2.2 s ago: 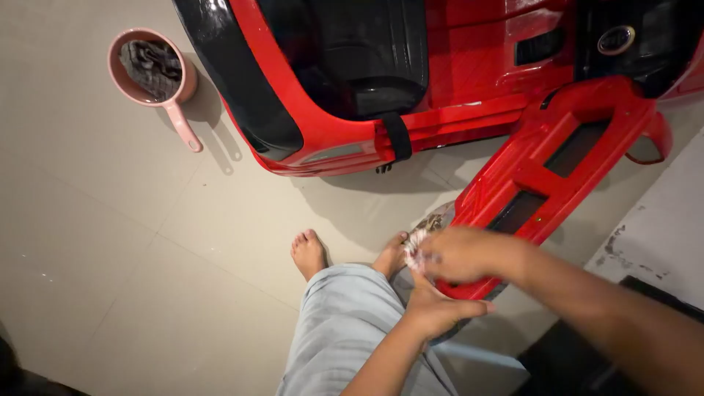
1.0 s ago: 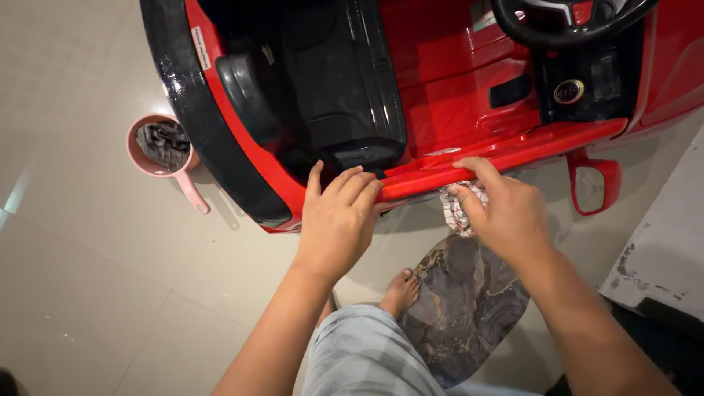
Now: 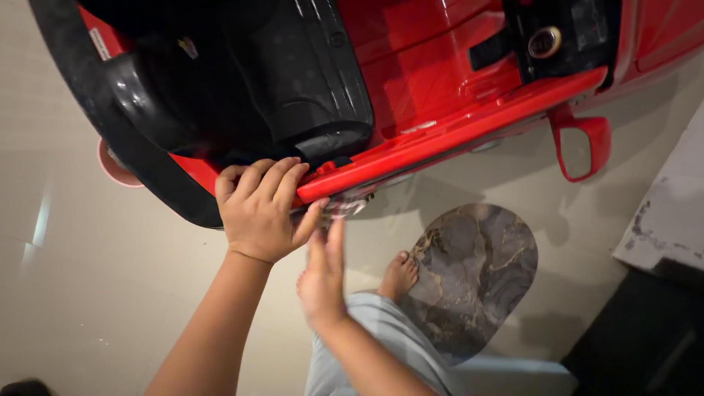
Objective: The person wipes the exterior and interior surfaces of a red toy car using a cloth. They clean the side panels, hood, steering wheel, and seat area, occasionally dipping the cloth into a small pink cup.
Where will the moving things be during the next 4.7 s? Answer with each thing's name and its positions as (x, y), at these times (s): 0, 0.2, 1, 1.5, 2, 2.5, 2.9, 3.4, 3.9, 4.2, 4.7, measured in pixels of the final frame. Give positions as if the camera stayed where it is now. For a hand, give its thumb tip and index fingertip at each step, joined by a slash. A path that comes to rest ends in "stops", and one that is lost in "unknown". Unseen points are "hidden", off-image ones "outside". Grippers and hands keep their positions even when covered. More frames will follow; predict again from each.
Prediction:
white and red checkered cloth: (345, 207) (500, 149) (548, 129) (516, 141) (386, 184) (464, 154) (444, 162) (399, 186) (314, 215) (270, 231) (123, 159)
left hand: (324, 195)/(299, 166) (319, 195)/(299, 162) (311, 193)/(298, 159) (312, 190)/(300, 153) (306, 195)/(298, 157) (302, 198)/(295, 163) (306, 197)/(295, 159) (300, 194)/(296, 160) (60, 221)/(84, 183) (106, 272)/(110, 248) (94, 321)/(109, 298)
right hand: (322, 233)/(337, 202) (490, 154)/(467, 133) (546, 119)/(517, 98) (533, 106)/(501, 75) (399, 182)/(372, 165) (480, 145)/(462, 121) (452, 154)/(439, 141) (407, 181)/(392, 179) (285, 216)/(322, 196) (233, 243)/(271, 218) (148, 237)/(115, 178)

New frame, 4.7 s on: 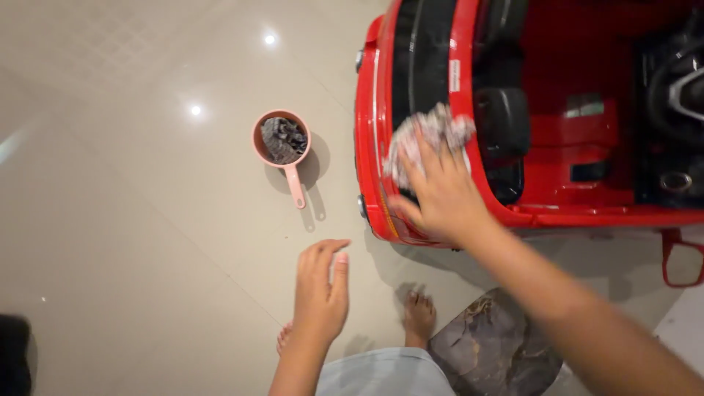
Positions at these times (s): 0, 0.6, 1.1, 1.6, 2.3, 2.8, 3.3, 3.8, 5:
white and red checkered cloth: (429, 141) (462, 198) (433, 56) (404, 207) (400, 230) (370, 165) (425, 251) (371, 219) (423, 215)
left hand: (342, 255)/(346, 242) (361, 239)/(365, 234) (357, 260)/(361, 255) (340, 272)/(343, 267) (302, 260)/(309, 257) (300, 262)/(306, 261) (329, 269)/(333, 270) (359, 279)/(360, 279) (372, 229)/(371, 230)
right hand: (395, 205)/(404, 151) (424, 252)/(439, 196) (394, 110)/(417, 53) (386, 256)/(393, 214) (389, 272)/(396, 232) (352, 211)/(365, 172) (428, 289)/(423, 268) (388, 253)/(372, 234) (426, 256)/(419, 219)

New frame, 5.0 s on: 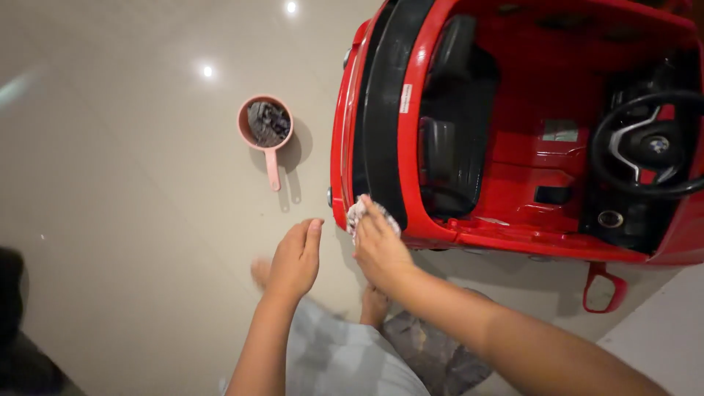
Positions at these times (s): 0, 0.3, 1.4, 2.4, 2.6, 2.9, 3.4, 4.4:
white and red checkered cloth: (370, 218) (377, 196) outside (381, 30) (363, 160) (368, 162) (363, 73) (338, 167)
left hand: (314, 226)/(318, 225) (320, 197)/(325, 200) (278, 104)/(289, 120) (249, 110)/(255, 133) (243, 119)/(254, 137) (239, 123)/(250, 141) (256, 138)/(265, 153) (272, 136)/(280, 151)
right hand: (366, 255)/(366, 221) (351, 255)/(367, 203) (378, 14)/outside (349, 102)/(373, 36) (350, 227)/(361, 170) (359, 222)/(374, 175) (331, 128)/(360, 88) (330, 214)/(335, 179)

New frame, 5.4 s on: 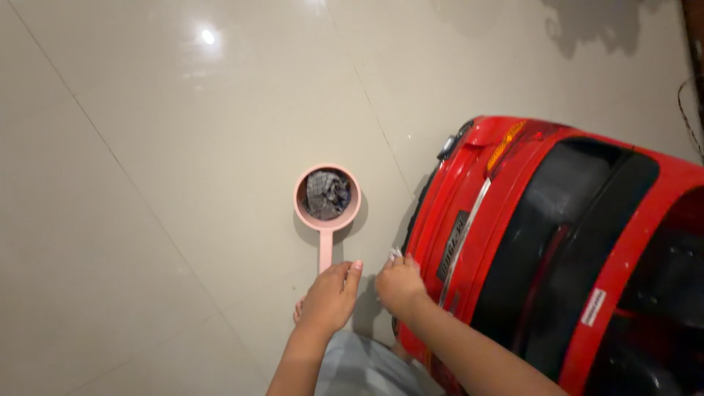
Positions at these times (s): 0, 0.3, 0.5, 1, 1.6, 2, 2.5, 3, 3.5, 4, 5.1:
white and red checkered cloth: (396, 257) (432, 187) (502, 117) (421, 230) (518, 229) outside (602, 287) (545, 232) (539, 235) (568, 216) (576, 215)
left hand: (358, 263)/(355, 270) (357, 258)/(354, 266) (355, 260)/(351, 273) (365, 259)/(360, 269) (391, 308)/(380, 315) (586, 291)/(566, 245) (654, 243)/(666, 215) (659, 243)/(668, 219) (659, 237)/(662, 211) stops
right hand: (389, 286)/(393, 276) (436, 211)/(439, 187) (493, 153)/(508, 130) (432, 275)/(407, 237) (511, 261)/(495, 220) outside/(674, 383) (607, 291)/(576, 262) (541, 240)/(519, 226) (542, 243)/(549, 230) (558, 227)/(567, 211) (568, 242)/(568, 230)

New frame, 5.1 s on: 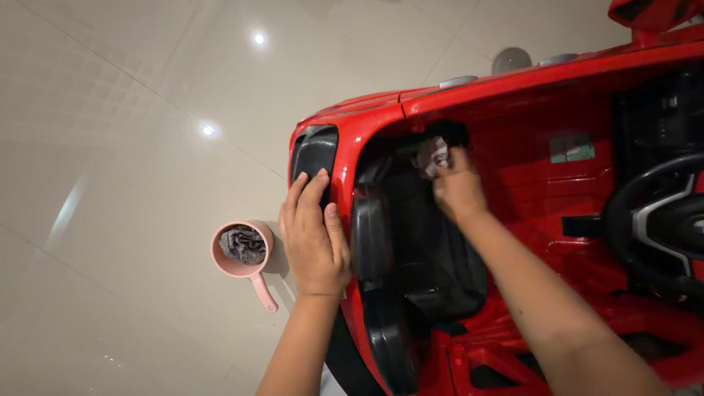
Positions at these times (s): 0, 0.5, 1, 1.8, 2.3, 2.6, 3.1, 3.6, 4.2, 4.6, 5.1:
white and red checkered cloth: (433, 156) (462, 205) (452, 210) (401, 275) (453, 276) (406, 278) (401, 302) (379, 267) (335, 221) (384, 163) (354, 113)
left hand: (329, 204)/(324, 176) (331, 205)/(327, 179) (329, 205)/(325, 179) (328, 202)/(330, 182) (332, 202)/(333, 183) (334, 202)/(334, 184) (332, 200)/(334, 182) (331, 201)/(334, 182) (348, 213)/(320, 180) (333, 202)/(332, 182) (332, 206)/(331, 187)
right hand: (437, 186)/(438, 173) (473, 227)/(463, 218) (467, 221)/(458, 212) (418, 293)/(414, 282) (460, 297)/(452, 284) (417, 304)/(401, 289) (420, 345)/(405, 323) (386, 295)/(376, 286) (359, 254)/(342, 233) (396, 188)/(383, 173) (377, 139)/(371, 114)

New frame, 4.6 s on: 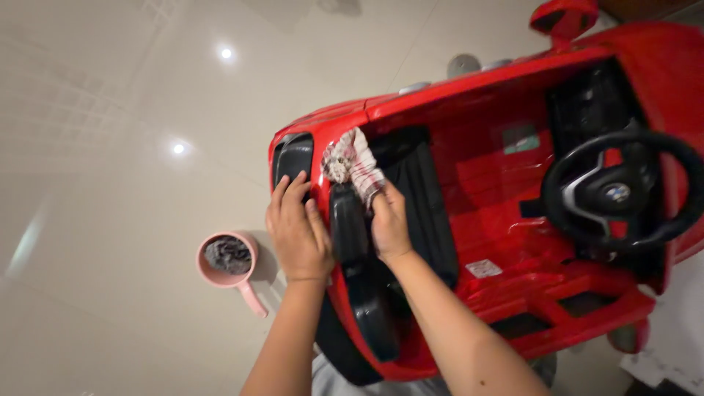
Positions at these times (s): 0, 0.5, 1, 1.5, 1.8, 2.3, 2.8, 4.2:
white and red checkered cloth: (354, 165) (324, 123) (373, 102) (566, 109) (595, 201) (552, 225) (550, 199) (608, 260)
left hand: (311, 201)/(309, 184) (311, 205)/(309, 189) (309, 203)/(306, 186) (310, 202)/(305, 183) (318, 200)/(315, 181) (511, 293)/(505, 265) (489, 298)/(481, 274) (478, 322)/(466, 318)
right hand: (366, 186)/(354, 174) (346, 144)/(339, 123) (401, 131)/(392, 114) (533, 134)/(541, 115) (619, 176)/(631, 168) (563, 249)/(549, 223) (548, 229)/(541, 200) (620, 256)/(622, 244)

